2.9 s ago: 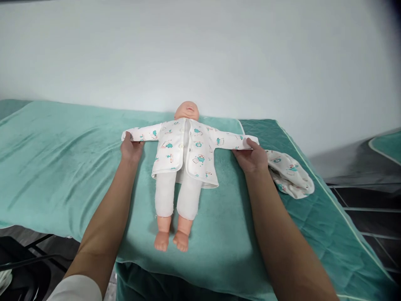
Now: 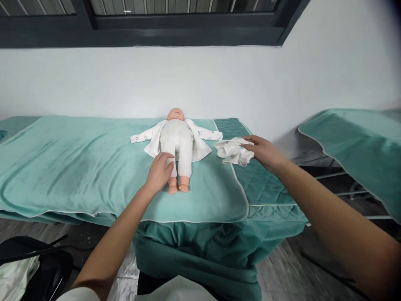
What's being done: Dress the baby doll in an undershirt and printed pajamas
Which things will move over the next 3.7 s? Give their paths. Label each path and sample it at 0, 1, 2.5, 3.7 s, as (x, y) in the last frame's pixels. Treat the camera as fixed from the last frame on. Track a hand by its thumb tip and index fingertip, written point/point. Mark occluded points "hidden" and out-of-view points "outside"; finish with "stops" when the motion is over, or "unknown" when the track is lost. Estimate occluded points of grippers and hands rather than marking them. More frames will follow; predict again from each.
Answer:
printed pajama pants: (235, 151) (174, 172) (182, 178) (177, 177)
left hand: (173, 163)/(176, 160) (171, 136)/(159, 108) (198, 136)/(193, 145) (186, 148)/(188, 148)
right hand: (238, 144)/(239, 140) (182, 150)/(182, 125) (189, 154)/(183, 154) unknown

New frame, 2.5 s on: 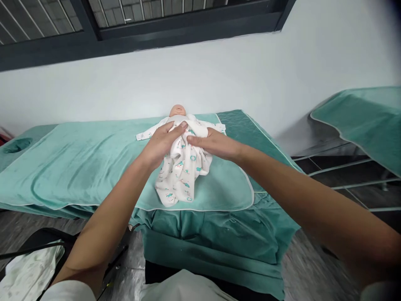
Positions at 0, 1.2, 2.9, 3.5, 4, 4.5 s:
printed pajama pants: (182, 163) (178, 164) (183, 187) (181, 176) (184, 169) (183, 163)
left hand: (191, 121)/(190, 131) (184, 136)/(187, 137) (191, 166)/(189, 170) (189, 156)/(186, 159) (187, 154)/(189, 148) (186, 148)/(182, 145)

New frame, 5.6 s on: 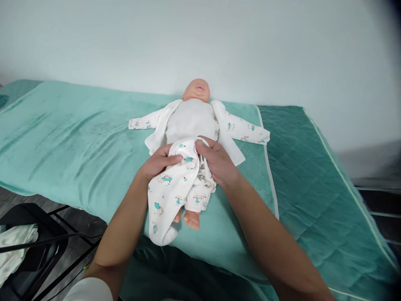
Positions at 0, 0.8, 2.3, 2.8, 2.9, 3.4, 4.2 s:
printed pajama pants: (180, 182) (184, 179) (192, 177) (185, 195) (185, 202) (192, 223) (181, 214)
left hand: (184, 158)/(186, 154) (183, 163)/(184, 157) (184, 174)/(189, 162) (171, 191)/(176, 175) (171, 204)/(176, 186) (179, 238)/(178, 216) (161, 218)/(166, 206)
right hand: (194, 143)/(191, 151) (187, 155)/(187, 150) (189, 155)/(187, 153) (176, 180)/(178, 173) (177, 188)/(178, 179) (184, 201)/(182, 197) (169, 199)/(183, 194)

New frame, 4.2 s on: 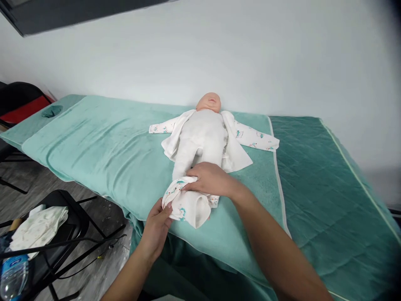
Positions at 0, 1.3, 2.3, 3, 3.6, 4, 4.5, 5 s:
printed pajama pants: (190, 201) (186, 187) (188, 184) (193, 183) (194, 180) (198, 171) (201, 160) (199, 163)
left hand: (173, 201)/(177, 194) (168, 172)/(166, 166) (172, 186)/(167, 180) (171, 159)/(171, 157) (179, 167)/(174, 166) (180, 143)/(177, 145) (184, 128)/(180, 131) (184, 132)/(186, 130)
right hand: (180, 188)/(192, 187) (186, 181)/(187, 180) (189, 175)/(187, 170) (198, 161)/(196, 158) (199, 155)/(203, 154) (220, 141)/(222, 146) (234, 136)/(239, 135) (220, 138)/(222, 126)

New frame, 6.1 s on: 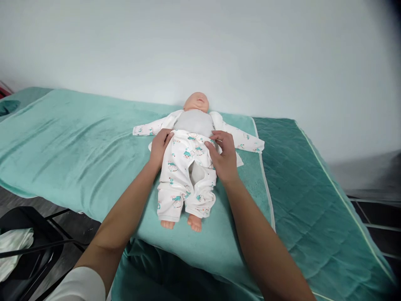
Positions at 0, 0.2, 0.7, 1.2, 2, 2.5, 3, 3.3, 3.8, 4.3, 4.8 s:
left hand: (173, 133)/(175, 136) (171, 133)/(172, 138) (160, 132)/(158, 134) (149, 125)/(149, 130) (141, 131)/(139, 135) (169, 134)/(171, 131) (183, 136)/(179, 137) (183, 121)/(179, 124) (180, 127)/(177, 131) (172, 140)/(171, 140) (168, 146)/(170, 142)
right hand: (207, 144)/(211, 141) (204, 146)/(209, 144) (228, 145)/(230, 147) (230, 130)/(223, 136) (244, 143)/(247, 147) (220, 141)/(217, 139) (198, 147)/(205, 149) (202, 127)/(210, 135) (211, 133)/(217, 141) (213, 153)/(216, 149) (210, 153)/(214, 145)

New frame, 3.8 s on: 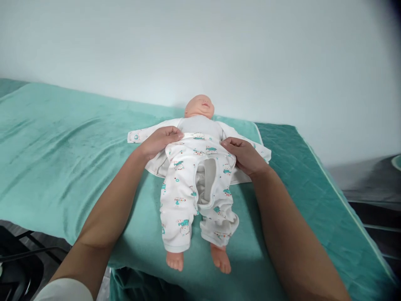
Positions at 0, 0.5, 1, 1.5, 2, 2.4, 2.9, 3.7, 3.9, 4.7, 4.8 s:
left hand: (185, 135)/(180, 140) (175, 150)/(174, 150) (170, 156)/(171, 152) (175, 151)/(172, 145) (175, 149)/(171, 142) (176, 150)/(173, 143) (176, 151)/(176, 147) (173, 155)/(169, 146) (174, 146)/(170, 143) stops
right hand: (220, 143)/(224, 151) (222, 167)/(224, 160) (216, 163)/(220, 155) (214, 160)/(221, 149) (217, 156)/(218, 145) (219, 155)/(221, 148) (221, 159)/(222, 151) (214, 157)/(221, 153) (213, 155)/(221, 150) (214, 150)/(220, 143) (213, 151)/(219, 143)

